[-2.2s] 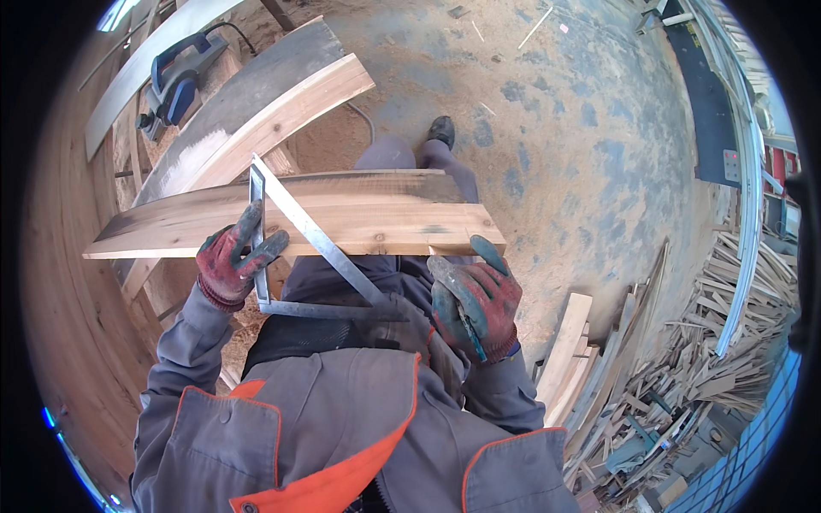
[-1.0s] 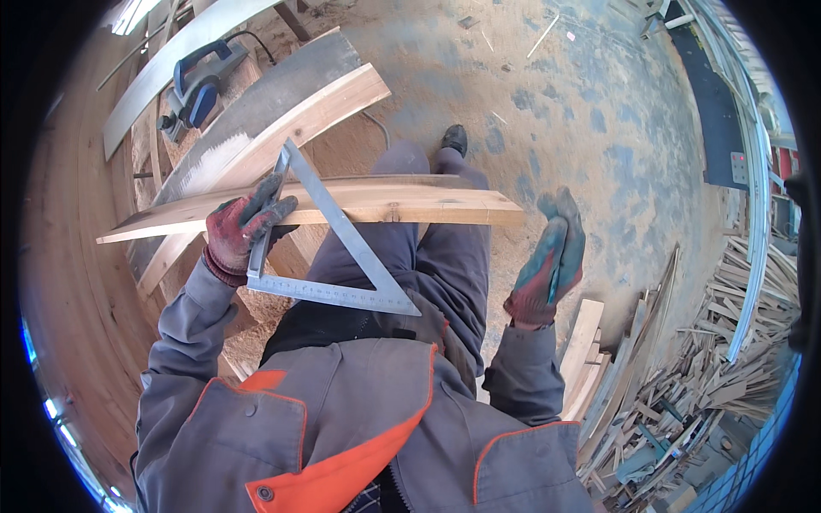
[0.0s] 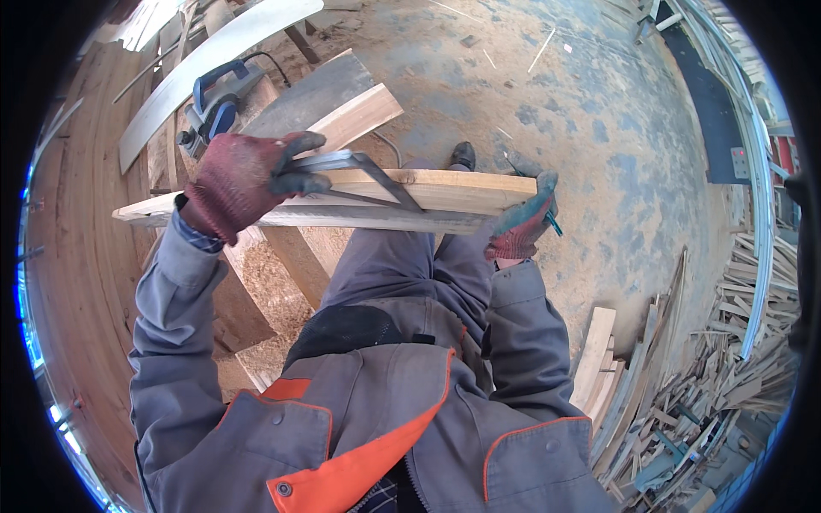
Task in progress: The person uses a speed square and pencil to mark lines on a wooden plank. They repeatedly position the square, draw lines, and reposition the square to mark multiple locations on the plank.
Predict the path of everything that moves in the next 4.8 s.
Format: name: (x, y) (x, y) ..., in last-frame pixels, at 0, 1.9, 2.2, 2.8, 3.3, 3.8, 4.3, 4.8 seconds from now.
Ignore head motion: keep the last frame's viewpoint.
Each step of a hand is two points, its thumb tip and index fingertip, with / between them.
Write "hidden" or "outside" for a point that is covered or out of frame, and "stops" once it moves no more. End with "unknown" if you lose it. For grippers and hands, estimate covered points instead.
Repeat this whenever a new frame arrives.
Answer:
metal speed square: (353, 182) (420, 184) (420, 182) (422, 175) (348, 153) (343, 196) (342, 170) (356, 215)
green pencil: (541, 205) (465, 233) (465, 231) (532, 226) hidden hidden hidden (501, 226)
left hand: (313, 188)/(317, 140) (384, 179)/(392, 139) (383, 178)/(391, 138) (388, 167)/(395, 128) (313, 168)/(311, 150) (306, 203)/(313, 194) (337, 220)/(338, 196) (341, 267)/(349, 256)
right hand: (540, 182)/(530, 174) (444, 221)/(463, 190) (445, 219)/(461, 190) (520, 212)/(525, 193) (496, 192)/(495, 202) (495, 210)/(492, 205) (474, 233)/(476, 226) (482, 212)/(477, 217)

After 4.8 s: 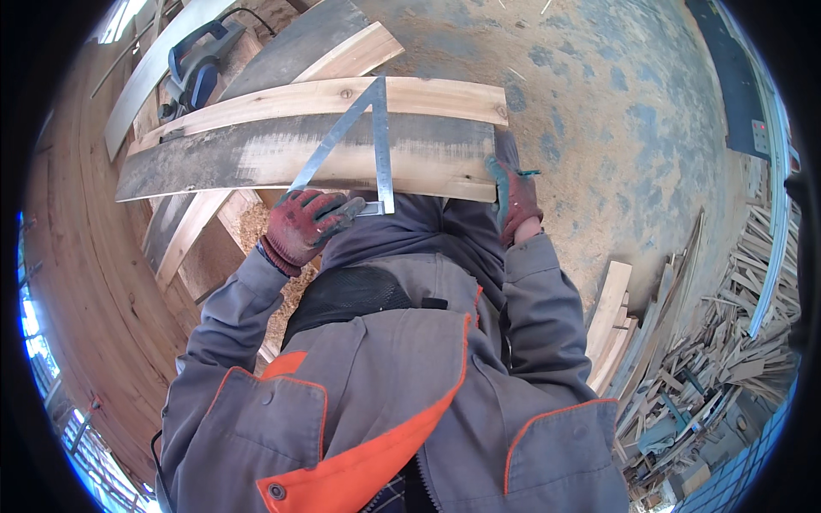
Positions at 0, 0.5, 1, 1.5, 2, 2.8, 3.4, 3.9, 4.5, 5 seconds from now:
metal speed square: (349, 164) (346, 77) (350, 49) (356, 21) (358, 20) (366, 19) (368, 19) (353, 50) (360, 138) (366, 144)
green pencil: (518, 173) (518, 134) (551, 77) (553, 76) (551, 75) (483, 68) (475, 54) (515, 105) (543, 149) (544, 142)
wide two-tone wooden plank: (327, 132) (299, 102) (298, 82) (299, 80) (302, 80) (273, 77) (277, 76) (286, 91) (314, 130) (316, 131)
left hand: (334, 225)/(342, 212) (299, 119)/(318, 91) (308, 72)/(326, 41) (326, 69)/(339, 56) (323, 68)/(341, 52) (340, 68)/(354, 51) (340, 65)/(351, 51) (318, 102)/(342, 80) (325, 181)/(341, 168) (336, 183)/(348, 174)
right hand: (496, 156)/(490, 163) (518, 105)/(499, 123) (540, 62)/(534, 60) (531, 57)/(526, 57) (537, 52)/(537, 49) (450, 50)/(442, 48) (437, 52)/(430, 45) (538, 79)/(532, 79) (521, 139)/(522, 130) (526, 131)/(525, 115)

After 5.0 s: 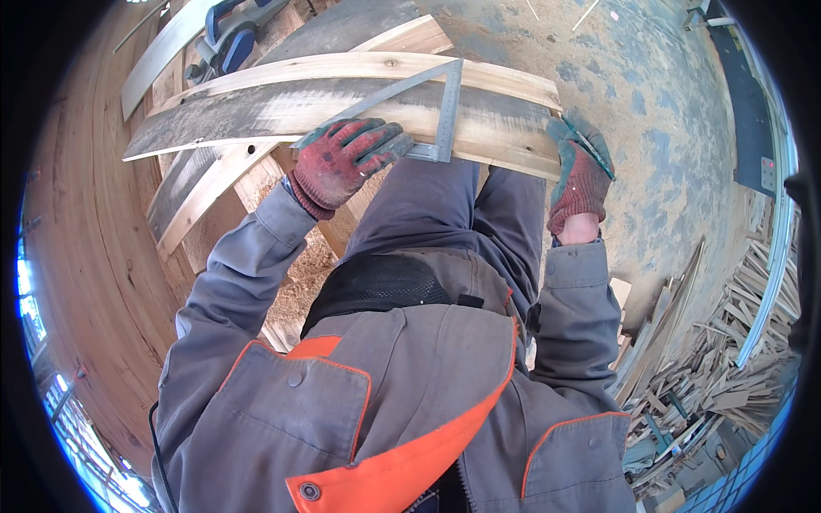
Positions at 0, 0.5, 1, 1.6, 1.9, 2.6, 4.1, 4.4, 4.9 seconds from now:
metal speed square: (410, 118) (409, 125) (404, 134) (407, 135) (406, 134) (404, 128) (435, 88) stops
green pencil: (585, 145) (577, 152) (555, 164) (555, 183) (480, 187) (513, 194) (503, 192) (489, 191) (481, 190)
wide two-tone wooden plank: (359, 97) (354, 94) (349, 98) (347, 97) (345, 97) (343, 93) (349, 99) stops
left hand: (371, 155)/(388, 147) (377, 173)/(393, 162) (375, 183)/(392, 175) (380, 185)/(392, 171) (384, 185)/(392, 172) (381, 166)/(390, 154) (424, 133)/(426, 95) (429, 132)/(430, 100) (430, 133)/(432, 101)
right hand: (569, 132)/(569, 116) (557, 139)/(558, 137) (539, 154)/(537, 143) (529, 162)/(525, 150) (458, 182)/(461, 166) (494, 180)/(493, 167) (497, 187)/(496, 169) (475, 186)/(473, 170) (460, 187)/(463, 174)

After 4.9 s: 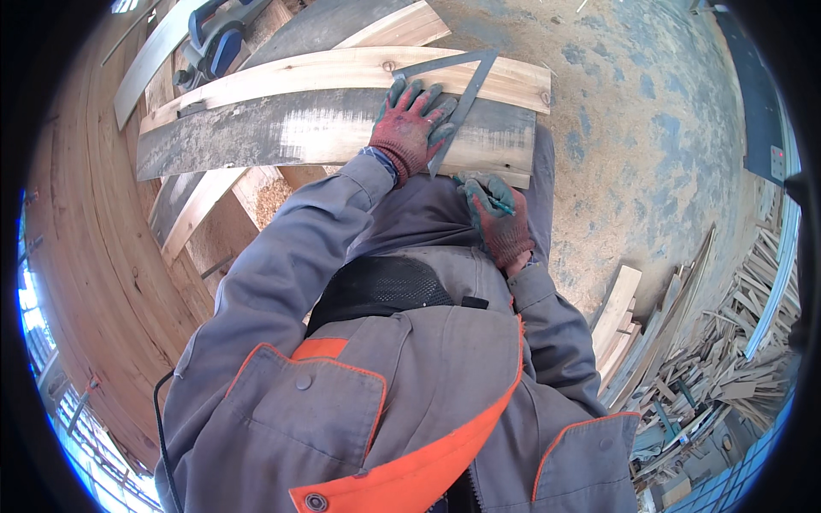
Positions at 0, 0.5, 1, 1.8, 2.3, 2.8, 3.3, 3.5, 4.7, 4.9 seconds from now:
metal speed square: (444, 96) (445, 95) (448, 95) (450, 95) (450, 95) (451, 97) (452, 97) (453, 98) (413, 123) (462, 131)
green pencil: (489, 199) (484, 197) (476, 186) (471, 187) (473, 187) (528, 93) (517, 78) (513, 85) (571, 216) (562, 223)
left hand: (438, 141)/(439, 108) (447, 137)/(446, 108) (447, 140)/(445, 111) (446, 143)/(449, 113) (449, 142)/(450, 114) (453, 140)/(457, 109) unknown
right hand: (469, 196)/(471, 184) (460, 192)/(468, 178) (454, 186)/(464, 178) (452, 187)/(464, 175) (452, 187)/(464, 175) (520, 89)/(522, 80) (505, 76)/(513, 69) (496, 85)/(506, 77) (594, 194)/(580, 180) (579, 188)/(561, 183)

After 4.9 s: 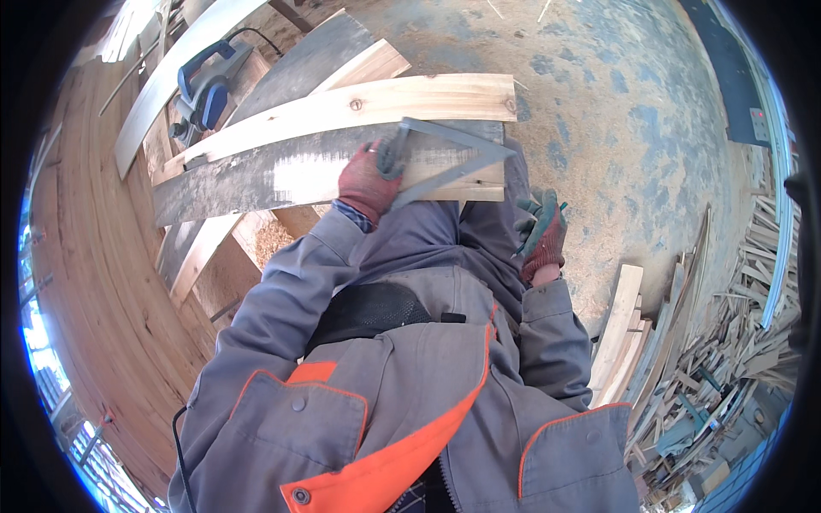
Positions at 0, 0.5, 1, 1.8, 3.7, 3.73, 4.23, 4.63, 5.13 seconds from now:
metal speed square: (434, 156) (468, 173) (470, 177) (470, 180) (472, 170) (472, 170) (486, 171) (551, 181) (562, 187)
green pencil: (541, 228) (549, 198) (543, 192) (542, 195) (546, 180) (546, 181) (543, 203) (565, 239) (552, 244)
left hand: (403, 171)/(384, 144) (443, 193)/(424, 161) (443, 195)/(431, 168) (441, 199)/(433, 172) (444, 194)/(429, 159) (445, 194)/(429, 159) (433, 193)/(417, 158) (345, 216)/(342, 177) (340, 199)/(343, 175)
right hand: (552, 191)/(536, 190) (534, 174)/(523, 181) (523, 175)/(517, 183) (525, 176)/(516, 186) (527, 161)/(519, 175) (527, 161)/(519, 174) (544, 168)/(530, 174) (584, 210)/(572, 204) (582, 218)/(573, 213)

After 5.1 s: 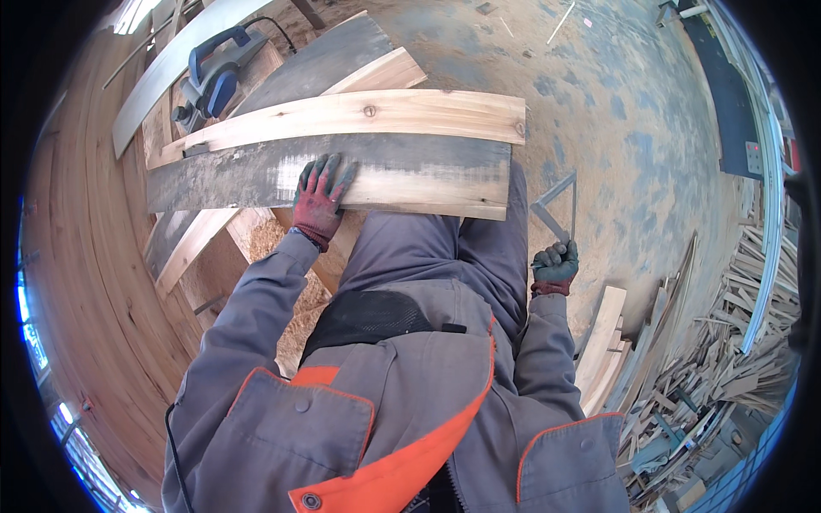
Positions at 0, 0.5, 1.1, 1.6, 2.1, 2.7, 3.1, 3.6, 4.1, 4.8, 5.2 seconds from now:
metal speed square: (558, 209) (556, 204) (565, 205) (574, 204) (588, 208) (594, 215) (579, 217) (485, 189) (474, 173) (477, 177) (478, 179)
green pencil: (544, 264) (542, 265) (545, 262) (551, 261) (563, 259) (575, 265) (584, 269) (561, 211) (546, 166) stops
wide two-tone wooden plank: (346, 150) (346, 151) (346, 152) (345, 143) (333, 100) (336, 147) (351, 180) (350, 189) (356, 188) (373, 189) (369, 192)
left hand: (340, 203)/(346, 179) (341, 204)/(347, 179) (340, 213)/(340, 183) (328, 196)/(330, 157) (294, 123)/(292, 97) (296, 111)/(299, 80) (352, 125)/(340, 117) (374, 143)/(365, 113) (438, 220)/(436, 171) (438, 234)/(436, 194) (437, 238)/(438, 197)
right hand: (575, 241)/(567, 235) (572, 241)/(565, 236) (579, 240)/(573, 233) (588, 238)/(581, 228) (600, 241)/(591, 229) (606, 246)/(597, 236) (609, 241)/(593, 232) (552, 175)/(543, 190) (522, 158)/(524, 174) (525, 160)/(523, 173) (525, 168)/(530, 182)

